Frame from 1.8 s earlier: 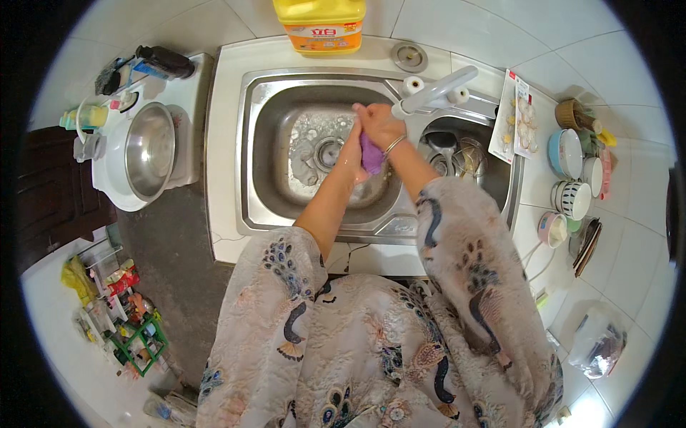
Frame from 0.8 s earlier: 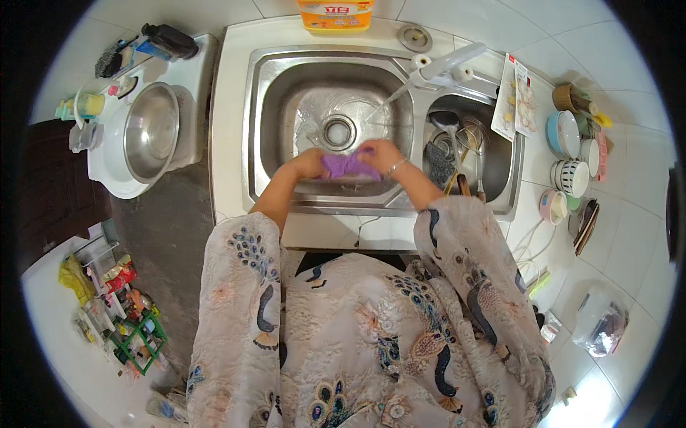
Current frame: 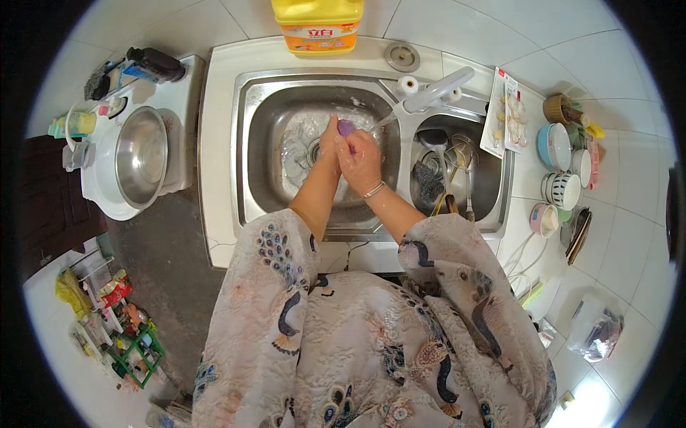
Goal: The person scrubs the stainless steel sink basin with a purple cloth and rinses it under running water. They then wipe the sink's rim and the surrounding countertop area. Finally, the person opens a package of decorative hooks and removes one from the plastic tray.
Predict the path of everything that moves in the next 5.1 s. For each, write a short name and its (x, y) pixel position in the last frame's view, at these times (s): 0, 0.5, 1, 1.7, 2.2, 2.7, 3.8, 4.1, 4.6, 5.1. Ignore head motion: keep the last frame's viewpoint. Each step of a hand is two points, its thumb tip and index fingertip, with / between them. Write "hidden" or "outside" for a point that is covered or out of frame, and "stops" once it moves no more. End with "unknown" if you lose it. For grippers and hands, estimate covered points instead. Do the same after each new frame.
purple cloth: (346, 129) (362, 132) (357, 134) (354, 142) (348, 131) (349, 130) (364, 149) (351, 158) (352, 147) (369, 149)
left hand: (340, 119)/(354, 127) (330, 125)/(330, 118) (341, 116)/(354, 118) (344, 122)/(355, 130) (322, 110)/(333, 107) (304, 117)/(303, 123) (341, 120)/(360, 126) (342, 119)/(360, 127) (338, 123)/(348, 120) (362, 116)/(368, 123)
right hand: (347, 135)/(353, 140) (383, 131)/(383, 119) (353, 127)/(361, 132) (361, 125)/(361, 133) (371, 131)/(365, 129) (390, 132)/(394, 123) (367, 126)/(371, 131) (352, 135)/(358, 138) (363, 142)/(364, 129) (365, 120)/(368, 122)

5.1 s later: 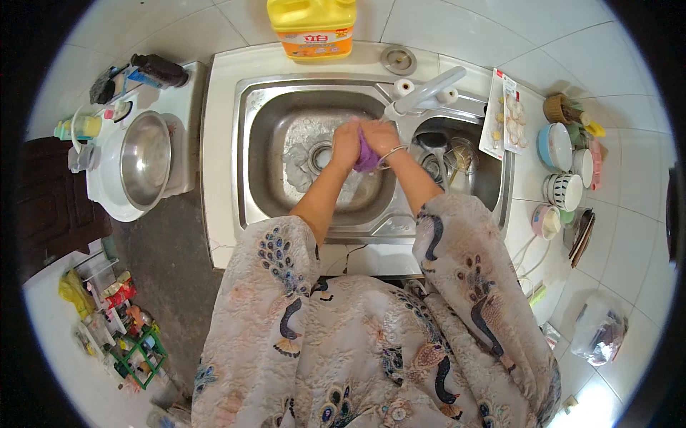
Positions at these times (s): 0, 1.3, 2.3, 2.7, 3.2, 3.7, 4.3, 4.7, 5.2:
purple cloth: (366, 153) (344, 141) (367, 140) (359, 140) (366, 135) (345, 143) (376, 145) (369, 139) (356, 139)
left hand: (358, 120)/(365, 127) (344, 127)/(347, 126) (348, 132)/(370, 139) (360, 137)/(368, 138) (377, 145)/(364, 138) (333, 121)/(343, 122) (368, 124)/(377, 124) (356, 127)/(378, 131) (363, 156)/(359, 143)
right hand: (361, 125)/(364, 127) (370, 145)/(370, 134) (382, 113)/(385, 111) (376, 123)/(374, 119) (359, 117)/(367, 121) (342, 150)/(345, 144) (375, 107)/(375, 118) (375, 95)/(368, 104) (360, 125)/(358, 124)

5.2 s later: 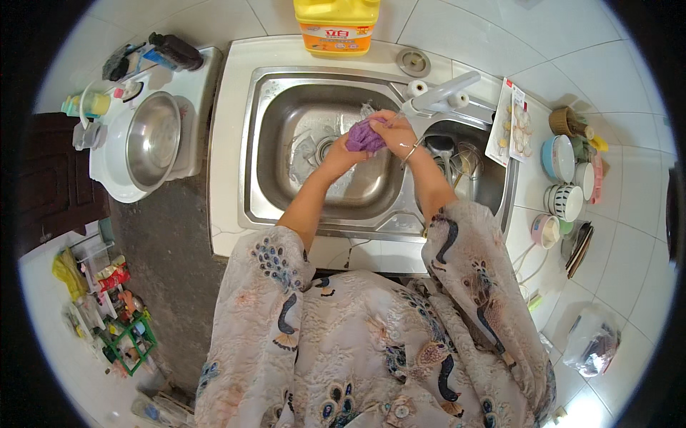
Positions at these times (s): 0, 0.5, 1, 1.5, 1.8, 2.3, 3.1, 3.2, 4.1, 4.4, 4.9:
purple cloth: (366, 136) (394, 139) (398, 134) (388, 142) (380, 161) (381, 165) (387, 159) (386, 163) (389, 131) (398, 126) (390, 118)
small white rag: (303, 160) (360, 145) (367, 123) (360, 128) (367, 126) (378, 127) (365, 131) (367, 131) (371, 122) (378, 127) (348, 141)
left hand: (372, 153)/(368, 140) (357, 147)/(357, 145) (374, 116)/(373, 114) (345, 113)/(365, 105) (343, 113)/(358, 106) (374, 131)/(377, 127) (340, 116)/(360, 120) (344, 118)/(361, 124) (380, 119)/(386, 112) (377, 111)/(384, 109) (337, 120)/(348, 119)
right hand: (370, 122)/(368, 121) (411, 130)/(412, 128) (427, 126)/(427, 126) (398, 131)/(402, 123) (389, 131)/(390, 130) (390, 126)/(393, 120) (387, 133)/(381, 132) (387, 134)/(380, 132) (401, 107)/(413, 90) (404, 92)/(418, 84) (406, 95)/(422, 84)

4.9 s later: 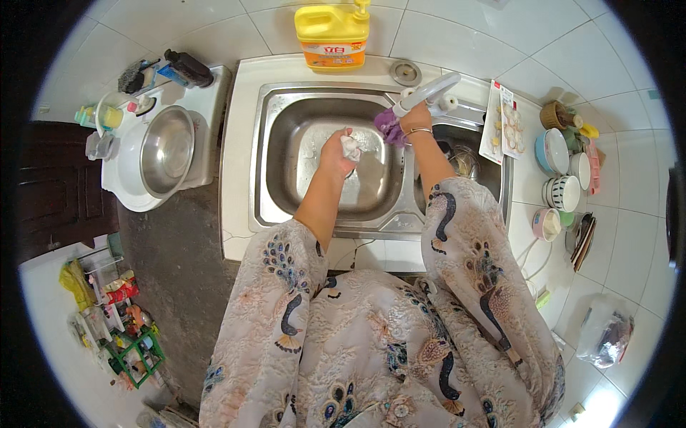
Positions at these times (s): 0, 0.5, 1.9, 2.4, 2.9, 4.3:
purple cloth: (389, 126) (392, 128) (383, 136) (367, 156) (352, 153) (298, 90)
small white rag: (350, 148) (339, 150) hidden hidden (266, 143) (247, 149)
left hand: (340, 129)/(350, 129) (337, 137)/(337, 130) (306, 136)/(309, 153) (322, 161)/(312, 159) (275, 145)/(273, 133) (260, 166)/(254, 159)
right hand: (402, 105)/(417, 94) (403, 103)/(412, 90) (397, 117)/(421, 105) (370, 132)/(379, 122) (354, 136)/(362, 130) (300, 102)/(299, 90)

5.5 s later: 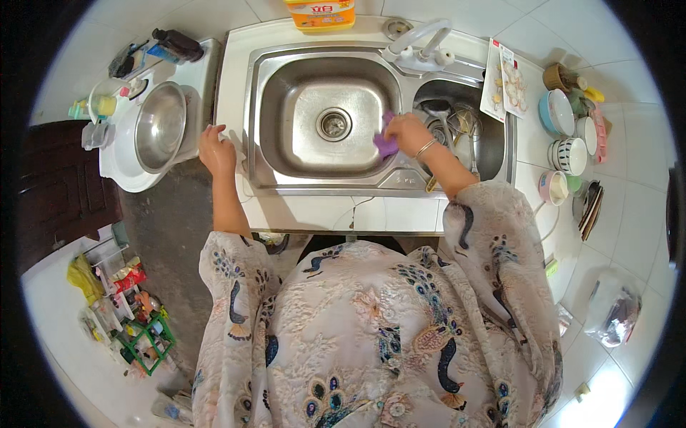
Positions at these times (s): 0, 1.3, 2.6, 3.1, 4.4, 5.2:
purple cloth: (386, 137) (353, 119) (351, 118) (341, 116) (334, 130) (324, 110)
left hand: (221, 143)/(222, 129) (330, 106)/(345, 101) (336, 122)/(346, 118) (346, 124)/(347, 118) (350, 129)/(358, 126) (330, 98)/(341, 108)
right hand: (397, 138)/(387, 137) (363, 143)/(364, 127) (373, 97)/(368, 99) (372, 120)/(354, 91) (353, 115)/(322, 110) (341, 93)/(338, 85)

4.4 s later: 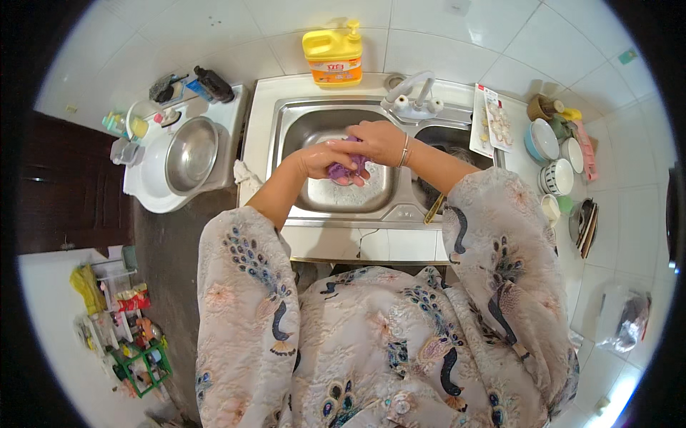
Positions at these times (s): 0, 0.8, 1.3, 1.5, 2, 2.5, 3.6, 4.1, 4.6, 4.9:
purple cloth: (346, 165) (338, 150) (339, 153) (340, 154) (341, 157) (339, 170) (354, 170) (343, 144) (346, 143) (352, 145)
left hand: (359, 163)/(365, 163) (344, 139)/(352, 149) (354, 166)/(352, 160) (350, 160)/(347, 156) (341, 165)/(340, 154) (352, 182)/(345, 180) (352, 175)/(350, 169) (339, 146)/(338, 135) (342, 161)/(340, 141) (306, 148)/(306, 140)
right hand: (362, 153)/(337, 147) (352, 137)/(350, 130) (349, 149)/(346, 143) (353, 157)/(355, 154) (350, 172)/(341, 144) (352, 167)/(343, 154) (351, 187)/(355, 184) (356, 158)/(353, 135) (357, 147)/(355, 150) (397, 132)/(397, 130)

